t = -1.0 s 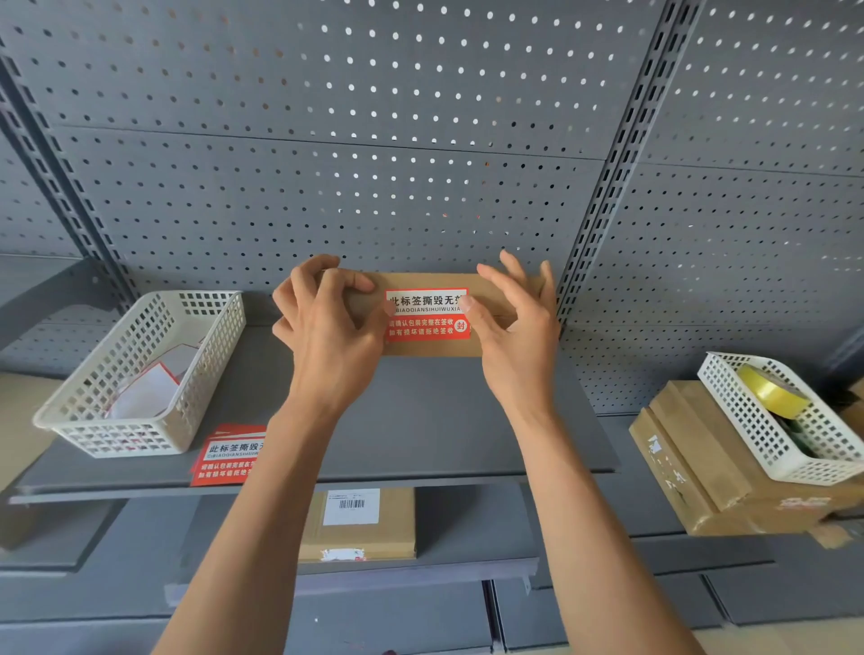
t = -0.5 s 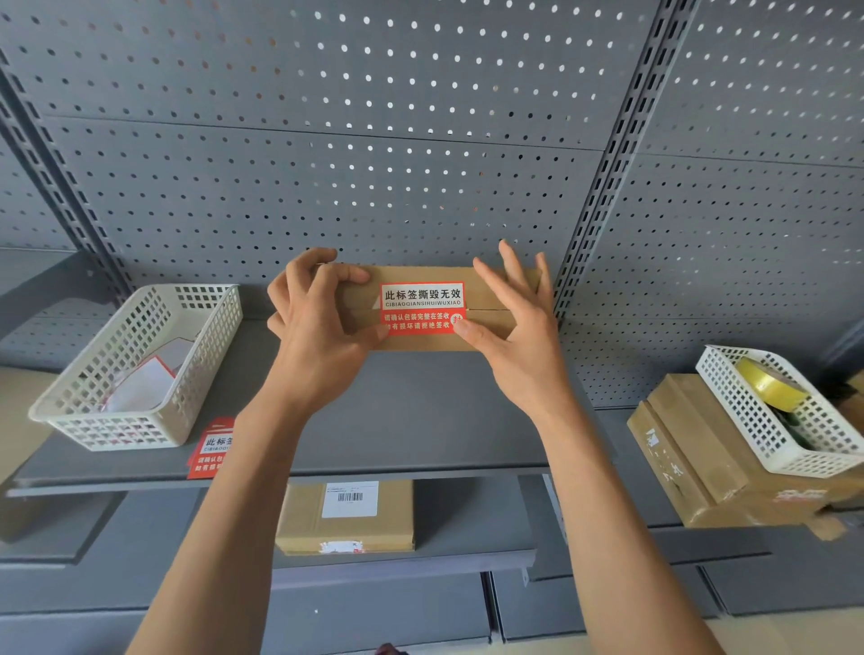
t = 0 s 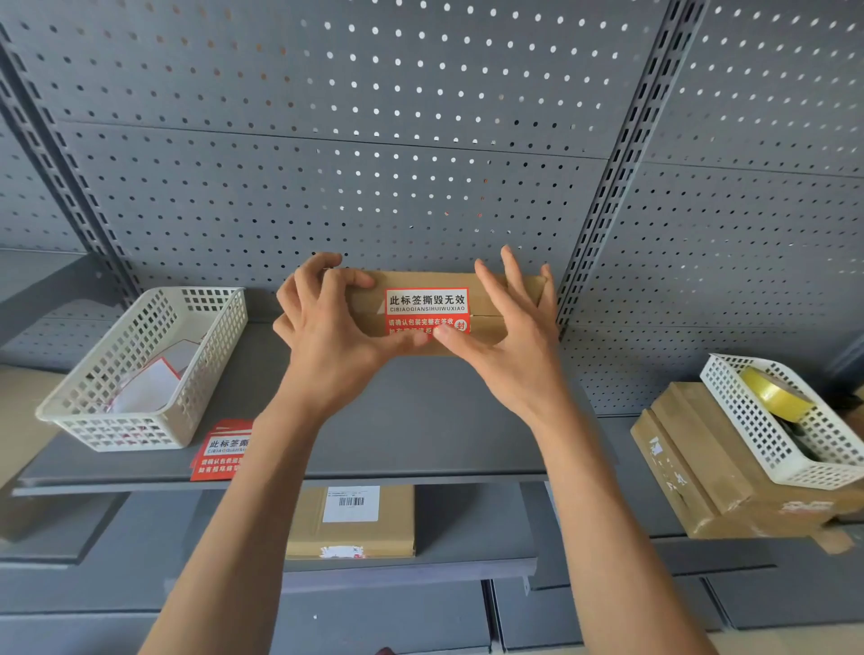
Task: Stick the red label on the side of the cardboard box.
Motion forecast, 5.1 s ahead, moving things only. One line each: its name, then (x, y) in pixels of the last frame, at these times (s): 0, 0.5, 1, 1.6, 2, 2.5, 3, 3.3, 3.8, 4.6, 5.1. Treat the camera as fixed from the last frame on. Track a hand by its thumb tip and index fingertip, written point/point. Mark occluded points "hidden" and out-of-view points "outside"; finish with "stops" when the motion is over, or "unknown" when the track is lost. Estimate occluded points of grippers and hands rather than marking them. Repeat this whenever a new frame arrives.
left hand: (433, 333)/(375, 282) (434, 338)/(370, 283) (397, 332)/(372, 284) (386, 330)/(373, 286) (399, 277)/(371, 298) (407, 280)/(362, 301) (384, 280)/(359, 300) (376, 283)/(359, 301) (424, 297)/(362, 298) (418, 307)/(363, 301) (407, 315)/(364, 305)
right hand: (440, 327)/(481, 258) (434, 328)/(482, 254) (452, 325)/(481, 259) (471, 324)/(478, 265) (434, 283)/(464, 276) (434, 279)/(477, 279) (476, 279)/(484, 275) (481, 281)/(492, 273) (445, 282)/(487, 264) (466, 288)/(487, 253) (457, 303)/(485, 259)

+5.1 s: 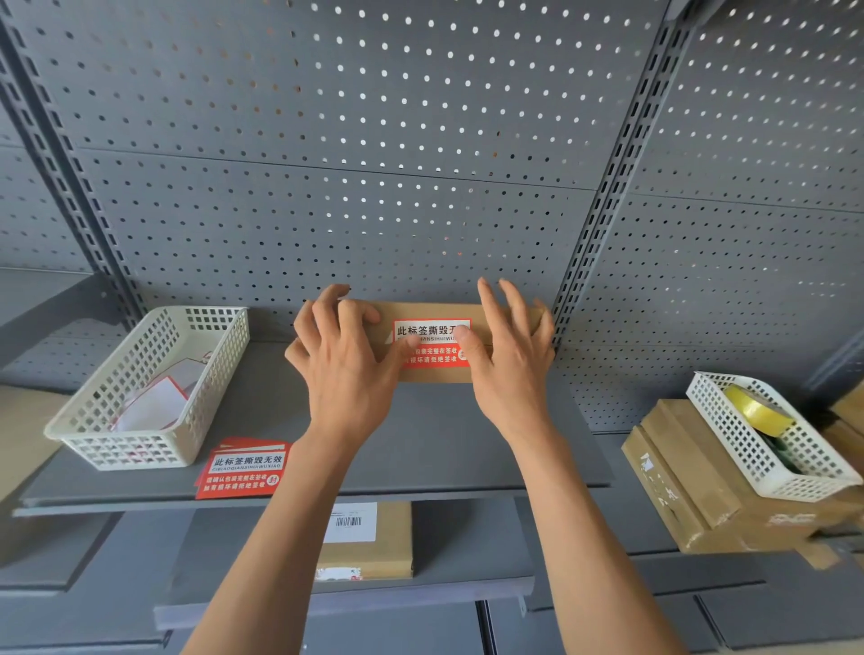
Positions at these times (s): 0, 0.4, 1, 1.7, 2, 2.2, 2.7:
cardboard box with red label: (428, 342) (429, 346) (429, 353) (429, 355) (429, 354) (430, 355) (423, 360)
left hand: (413, 334)/(372, 325) (417, 345)/(376, 329) (408, 385)/(376, 341) (401, 339)/(377, 340) (396, 377)/(377, 340) (401, 389)/(378, 344) (389, 424)/(380, 388)
right hand: (460, 323)/(486, 281) (444, 340)/(484, 287) (454, 372)/(484, 302) (465, 342)/(487, 307) (462, 367)/(485, 308) (461, 378)/(487, 311) (473, 418)/(484, 355)

